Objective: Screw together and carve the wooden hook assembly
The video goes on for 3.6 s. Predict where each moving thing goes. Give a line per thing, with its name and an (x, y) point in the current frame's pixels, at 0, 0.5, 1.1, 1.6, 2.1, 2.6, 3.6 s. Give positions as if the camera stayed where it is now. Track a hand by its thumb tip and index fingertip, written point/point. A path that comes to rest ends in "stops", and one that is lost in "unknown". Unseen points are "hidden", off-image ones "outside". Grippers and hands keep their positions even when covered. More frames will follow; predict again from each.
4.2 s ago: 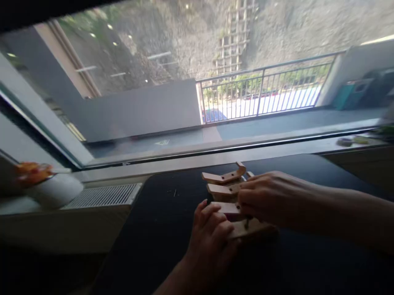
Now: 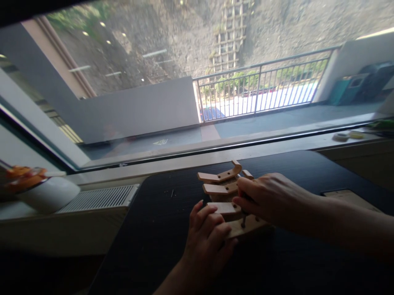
wooden hook rack: (231, 203) (231, 204) (234, 205) (223, 221) (225, 233) (218, 227) (218, 228)
black-handled screwdriver: (245, 205) (247, 204) (249, 204) (266, 173) (240, 168) (243, 166) (252, 194)
left hand: (233, 237)/(231, 232) (233, 237)/(232, 231) (221, 195)/(219, 193) (216, 189)/(215, 175) (218, 211)/(210, 193) (192, 244)/(207, 199) (193, 221)/(206, 210)

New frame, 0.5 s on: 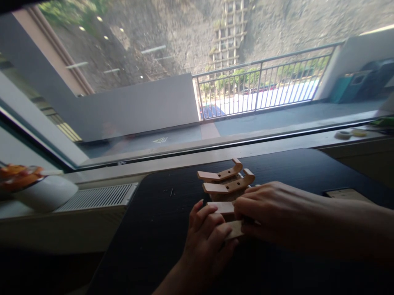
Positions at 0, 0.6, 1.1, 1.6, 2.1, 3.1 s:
wooden hook rack: (231, 202) (234, 204) (223, 220) (225, 232) (218, 227) (218, 227)
black-handled screwdriver: (248, 203) (250, 202) (269, 171) (241, 166) (244, 163) (253, 193)
left hand: (233, 237)/(233, 230) (221, 193)/(219, 191) (216, 188)/(215, 173) (219, 210)/(209, 191) (191, 244)/(207, 197) (193, 220)/(206, 209)

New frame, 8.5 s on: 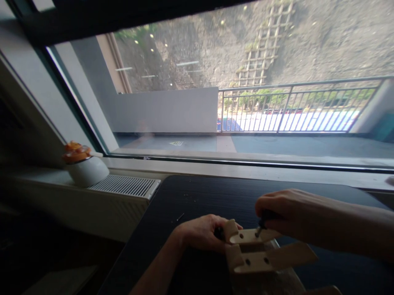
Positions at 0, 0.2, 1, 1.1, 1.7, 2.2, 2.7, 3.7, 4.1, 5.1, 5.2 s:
black-handled screwdriver: (265, 218) (262, 224) (261, 224) (261, 223) (263, 223) (262, 227) (266, 218) (262, 217) (264, 211) (265, 216) (267, 217)
left hand: (239, 258)/(245, 234) (238, 259)/(246, 235) (241, 258)/(248, 235) (241, 258)/(247, 235) (240, 257)/(248, 234) (241, 257)/(249, 234) (240, 257)/(248, 234) (240, 258)/(249, 236) (239, 257)/(249, 236) (238, 261)/(242, 212) (247, 281)/(248, 219)
right hand: (277, 221)/(278, 231) (284, 221)/(282, 236) (269, 220)/(274, 230) (268, 217)/(275, 226) (268, 217)/(276, 227) (261, 210)/(269, 221) (270, 199)/(274, 209) (269, 217)/(273, 226) (258, 204)/(269, 206) (261, 199)/(274, 209) (262, 203)/(276, 212)

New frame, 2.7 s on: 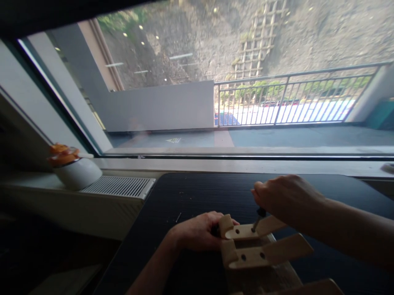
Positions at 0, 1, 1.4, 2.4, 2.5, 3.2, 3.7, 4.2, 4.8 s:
black-handled screwdriver: (260, 213) (256, 214) (259, 207) (260, 212) (262, 213) (260, 214) (256, 223) (261, 216) (258, 211)
left hand: (234, 255)/(243, 231) (235, 256)/(244, 232) (234, 255)/(244, 232) (232, 261)/(236, 209) (241, 282)/(243, 216) (237, 262)/(241, 215) (232, 251)/(241, 233) (238, 259)/(243, 232) (239, 257)/(243, 235)
right hand: (265, 194)/(268, 204) (264, 213)/(267, 222) (253, 199)/(263, 202) (255, 194)/(268, 204) (257, 198)/(271, 207) (257, 208)/(265, 213) (257, 213)/(264, 220) (271, 216)/(269, 222) (255, 200)/(263, 203)

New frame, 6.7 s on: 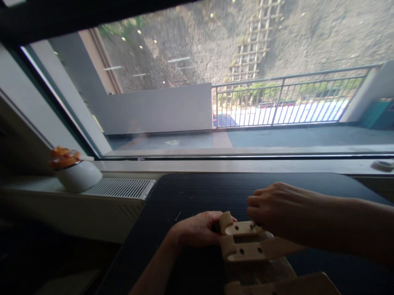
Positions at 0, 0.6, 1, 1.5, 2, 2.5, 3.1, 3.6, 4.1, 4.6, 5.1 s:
black-handled screwdriver: (255, 223) (263, 210) (255, 207) (261, 215) (261, 208) (258, 205) (254, 203) (261, 201) (260, 201) (260, 201) (256, 204)
left hand: (238, 248)/(241, 232) (238, 249)/(243, 229) (238, 248)/(243, 228) (238, 249)/(242, 228) (237, 247)/(242, 229) (236, 247)/(242, 228) (237, 247)/(241, 227) (224, 232)/(231, 214) (268, 219)/(261, 219) (265, 222)/(261, 221) (262, 221)/(257, 219)
right hand: (269, 219)/(268, 231) (269, 209)/(268, 211) (254, 201)/(262, 204) (268, 206)/(272, 216) (267, 194)/(266, 200) (261, 203)/(259, 209) (247, 201)/(253, 202) (261, 194)/(253, 195) (260, 194)/(260, 202) (255, 203)/(247, 200) (248, 198)/(249, 200)

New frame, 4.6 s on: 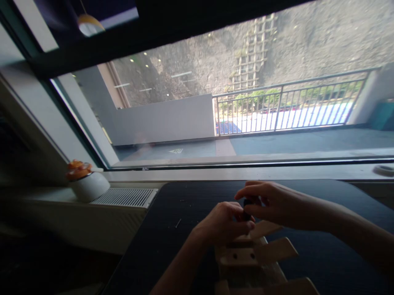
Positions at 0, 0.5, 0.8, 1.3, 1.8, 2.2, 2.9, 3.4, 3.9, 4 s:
black-handled screwdriver: (248, 207) (247, 211) (248, 210) (247, 209) (247, 212) (246, 214) (245, 214) (249, 212) (251, 223) (248, 224)
left hand: (255, 228)/(253, 228) (254, 227)/(251, 227) (255, 229)/(255, 225) (254, 226)/(254, 223) (252, 227)/(252, 228) (252, 227)/(251, 229) (252, 226)/(249, 230) (251, 227)/(250, 232) (230, 241)/(233, 215) (232, 246)/(235, 219)
right hand: (242, 209)/(238, 207) (239, 205)/(242, 207) (245, 207)/(240, 209) (244, 205)/(252, 209) (243, 203)/(239, 207) (241, 205)/(244, 207) (241, 205)/(246, 209) (243, 205)/(244, 209) (261, 220)/(260, 226) (260, 217)/(258, 226)

